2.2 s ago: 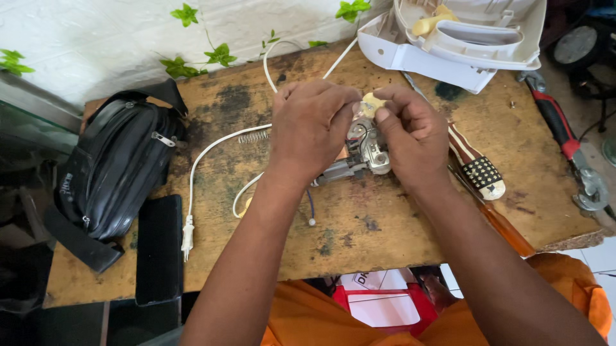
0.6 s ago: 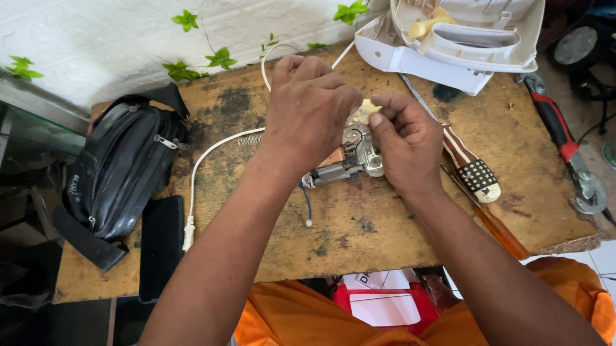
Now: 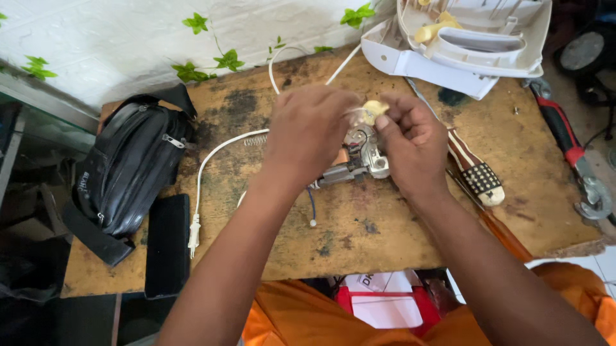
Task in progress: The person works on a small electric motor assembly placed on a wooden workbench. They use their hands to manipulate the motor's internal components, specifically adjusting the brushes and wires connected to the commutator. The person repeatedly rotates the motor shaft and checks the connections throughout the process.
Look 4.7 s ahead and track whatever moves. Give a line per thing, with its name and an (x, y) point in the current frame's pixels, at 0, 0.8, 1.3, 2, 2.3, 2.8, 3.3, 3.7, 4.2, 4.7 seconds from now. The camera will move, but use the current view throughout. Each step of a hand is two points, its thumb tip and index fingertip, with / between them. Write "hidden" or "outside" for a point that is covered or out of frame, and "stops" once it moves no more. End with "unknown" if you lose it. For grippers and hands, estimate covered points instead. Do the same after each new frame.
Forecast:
small electric motor assembly: (351, 160) (343, 164) (343, 164) (340, 163) (341, 164) (341, 163) (341, 167) (341, 164) (339, 157) (341, 153)
left hand: (351, 117)/(357, 105) (299, 169)/(298, 163) (287, 163)/(290, 157) (287, 180)/(279, 158) (284, 175)/(282, 167) (282, 164)/(279, 149) (316, 183)/(313, 170) (313, 167)/(313, 156) (310, 158)/(308, 147) (309, 148)/(311, 148)
right hand: (379, 118)/(383, 96) (380, 146)/(376, 138) (381, 143)/(379, 136) (383, 143)/(382, 137) (381, 142)/(381, 136) (382, 142)/(381, 137) (377, 144)/(380, 138) (371, 154)/(371, 144) (370, 156)/(374, 133) (378, 132)/(375, 131)

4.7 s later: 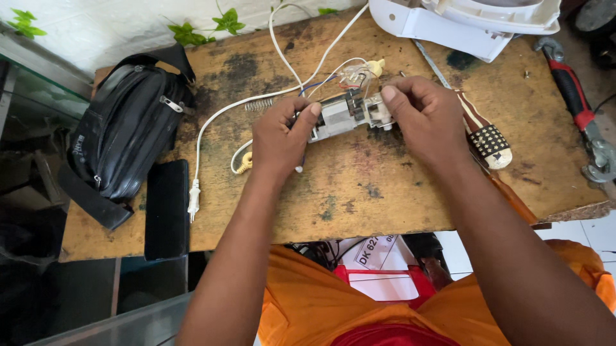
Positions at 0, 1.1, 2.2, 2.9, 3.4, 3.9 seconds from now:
left hand: (314, 106)/(316, 108) (312, 100)/(310, 110) (313, 96)/(306, 118) (304, 111)/(309, 103) (307, 124)/(307, 108) (308, 123)/(307, 108)
right hand: (387, 89)/(383, 89) (406, 85)/(390, 82) (403, 100)/(403, 96) (403, 100)/(399, 96) (402, 102)/(401, 97) (401, 96)/(400, 96)

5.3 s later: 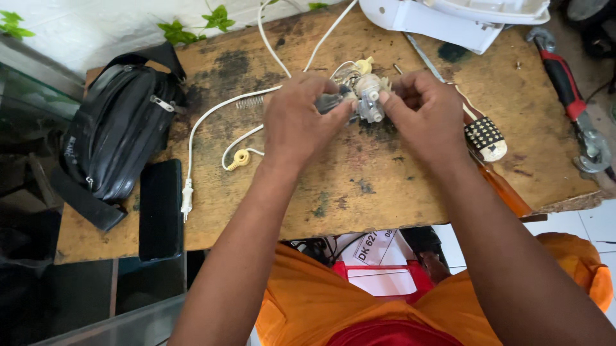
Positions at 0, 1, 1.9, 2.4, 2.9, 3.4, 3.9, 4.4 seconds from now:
left hand: (350, 107)/(335, 93) (362, 96)/(337, 93) (301, 132)/(290, 108) (295, 137)/(292, 123) (302, 139)/(290, 123) (302, 130)/(297, 118) stops
right hand: (377, 99)/(386, 93) (383, 94)/(389, 89) (380, 97)/(389, 90) (382, 96)/(388, 89) (385, 92)/(392, 88) (382, 97)/(391, 90) (387, 94)/(391, 89) (388, 92)/(389, 89)

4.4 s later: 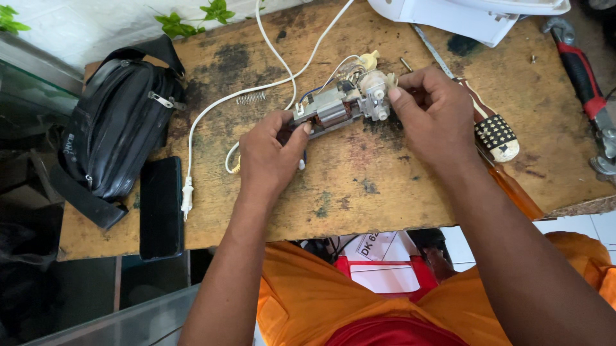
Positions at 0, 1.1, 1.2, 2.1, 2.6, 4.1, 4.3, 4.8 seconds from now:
small electric motor assembly: (342, 105) (343, 105) (343, 106) (343, 105) (344, 107) (366, 98) stops
left hand: (305, 128)/(299, 120) (306, 128)/(300, 127) (305, 130)/(299, 127) (307, 131)/(297, 129) (307, 134)/(298, 132) (361, 85)/(381, 66) (371, 97)/(380, 66) (359, 106)/(374, 68)
right hand: (394, 89)/(395, 85) (398, 90)/(397, 91) (398, 92)/(398, 92) (399, 94)/(400, 101) (398, 96)/(402, 88) (410, 103)/(399, 79) (410, 103)/(400, 79) (415, 93)/(409, 77)

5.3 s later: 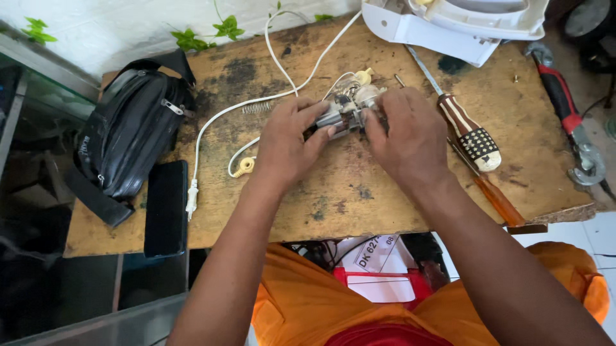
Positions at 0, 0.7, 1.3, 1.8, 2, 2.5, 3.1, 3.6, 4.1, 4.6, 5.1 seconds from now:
small electric motor assembly: (342, 113) (337, 117) (344, 114) (352, 112) (354, 111) (354, 114) (344, 118) (340, 110) (337, 106) stops
left hand: (331, 132)/(326, 107) (330, 133)/(331, 111) (349, 116)/(340, 98) (361, 108)/(354, 93) (362, 105)/(355, 93) (359, 101)/(357, 98) (361, 88)/(326, 109) (338, 132)/(334, 90) (327, 133)/(337, 88) (328, 132)/(336, 90) (326, 132)/(333, 92)
right hand: (366, 113)/(379, 105) (367, 107)/(385, 107) (378, 125)/(379, 122) (379, 127)/(381, 127) (382, 126)/(381, 127) (375, 133)/(378, 129) (375, 128)/(377, 127) (374, 118)/(377, 117) (378, 116)/(380, 108) (375, 115)/(379, 104) (373, 112)/(372, 103)

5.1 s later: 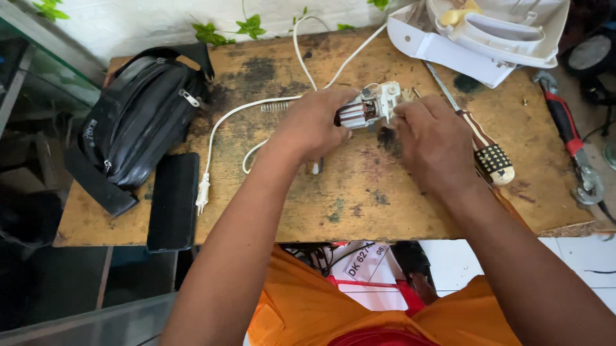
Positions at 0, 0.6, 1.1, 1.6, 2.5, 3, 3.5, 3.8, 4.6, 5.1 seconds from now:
small electric motor assembly: (362, 110) (359, 109) (360, 109) (359, 114) (358, 117) (360, 115) (361, 126) (362, 131) (358, 130) (358, 128)
left hand: (348, 135)/(358, 96) (347, 131)/(359, 96) (349, 131)/(359, 97) (340, 136)/(352, 117) (344, 139)/(356, 102) (342, 138)/(355, 100) (348, 152)/(357, 110) (346, 156)/(350, 115) (323, 148)/(319, 124) (321, 144)/(318, 125)
right hand: (396, 119)/(396, 110) (391, 114)/(406, 106) (391, 114)/(409, 114) (395, 98)/(397, 88) (390, 99)/(404, 102) (393, 128)/(409, 129) (386, 131)/(414, 149) (387, 147)/(412, 156) (397, 126)/(414, 139) (395, 121)/(413, 140)

